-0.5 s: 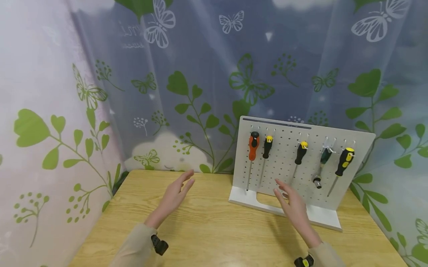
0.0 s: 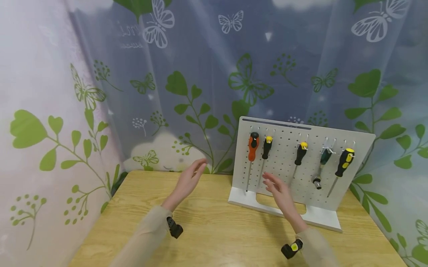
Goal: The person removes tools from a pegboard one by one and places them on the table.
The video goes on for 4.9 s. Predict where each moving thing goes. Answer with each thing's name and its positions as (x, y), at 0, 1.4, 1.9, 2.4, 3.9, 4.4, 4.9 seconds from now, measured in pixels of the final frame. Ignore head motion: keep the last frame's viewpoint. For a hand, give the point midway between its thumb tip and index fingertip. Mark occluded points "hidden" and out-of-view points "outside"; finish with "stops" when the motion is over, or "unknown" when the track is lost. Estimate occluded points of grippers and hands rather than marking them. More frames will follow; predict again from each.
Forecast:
orange-handled screwdriver: (251, 156) (251, 156) (252, 157) (252, 159) (240, 170) (232, 174) (222, 183)
left hand: (207, 161) (249, 143) (250, 143) (251, 145) (238, 153) (230, 158) (221, 166)
right hand: (263, 174) (249, 169) (248, 172) (248, 174) (237, 186) (230, 191) (220, 200)

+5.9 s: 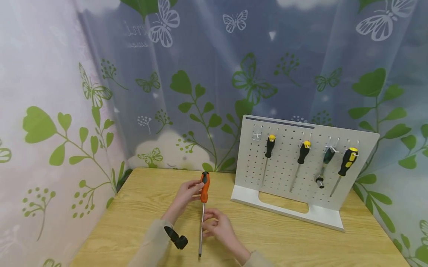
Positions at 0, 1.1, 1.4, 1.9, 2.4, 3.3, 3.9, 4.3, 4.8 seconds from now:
orange-handled screwdriver: (204, 197) (193, 218) stops
left hand: (204, 180) (195, 200) (194, 201) (194, 201) (195, 202) (193, 202) (190, 192) (198, 179) (213, 171)
right hand: (203, 214) (191, 233) (190, 234) (190, 233) (190, 232) (195, 227) (210, 214) (229, 205) (247, 196)

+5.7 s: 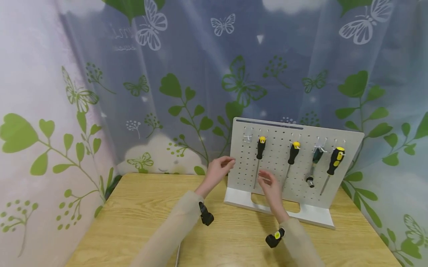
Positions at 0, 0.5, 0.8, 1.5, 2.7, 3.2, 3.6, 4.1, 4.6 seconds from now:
small black and yellow screwdriver: (259, 156) (259, 156) (259, 156) (260, 158) (259, 161) (260, 162) (259, 165) (252, 168) (241, 173)
left hand: (234, 159) (242, 153) (246, 149) (258, 148) (259, 150) (259, 151) (258, 153) (251, 157) (239, 162)
right hand: (257, 172) (254, 171) (254, 173) (254, 175) (253, 178) (253, 180) (252, 183) (246, 187) (237, 193)

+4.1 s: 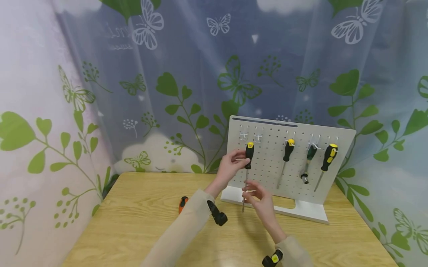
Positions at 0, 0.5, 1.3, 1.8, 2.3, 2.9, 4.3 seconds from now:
small black and yellow screwdriver: (248, 165) (237, 171) (222, 185) (214, 193) (209, 202) (203, 211) (200, 219)
left hand: (247, 155) (236, 160) (221, 174) (214, 182) (208, 189) (203, 197) (201, 204)
right hand: (242, 184) (233, 190) (221, 204) (214, 211) (209, 219) (202, 228) (199, 235)

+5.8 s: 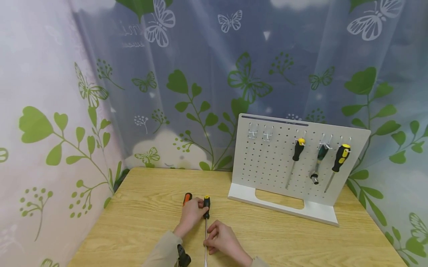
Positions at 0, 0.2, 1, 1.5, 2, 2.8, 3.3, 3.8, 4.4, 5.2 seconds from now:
small black and yellow screwdriver: (207, 216) (207, 216) (214, 208) stops
left hand: (206, 201) (206, 201) (208, 188) (218, 175) (234, 166) (260, 157) (270, 151) (282, 151) (292, 151) (296, 152)
right hand: (206, 233) (206, 232) (220, 217) (243, 198) (271, 182) (291, 168) (290, 167) (287, 171) (284, 179) (283, 187)

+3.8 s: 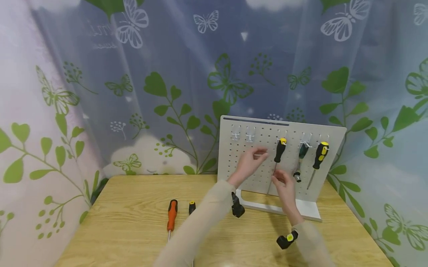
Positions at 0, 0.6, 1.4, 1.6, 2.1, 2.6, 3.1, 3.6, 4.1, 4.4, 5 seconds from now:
medium black and yellow screwdriver: (278, 159) (278, 160) (280, 162) (280, 163) (281, 165) (283, 167) (275, 171) (259, 176) (241, 183) (235, 191) (223, 202)
left hand: (265, 151) (274, 151) (278, 151) (278, 151) (278, 153) (279, 155) (271, 159) (255, 163) (237, 170) (231, 177) (220, 187)
right hand: (271, 171) (268, 178) (268, 187) (269, 188) (271, 191) (271, 194) (265, 200) (254, 205) (243, 213) (236, 219) (225, 228)

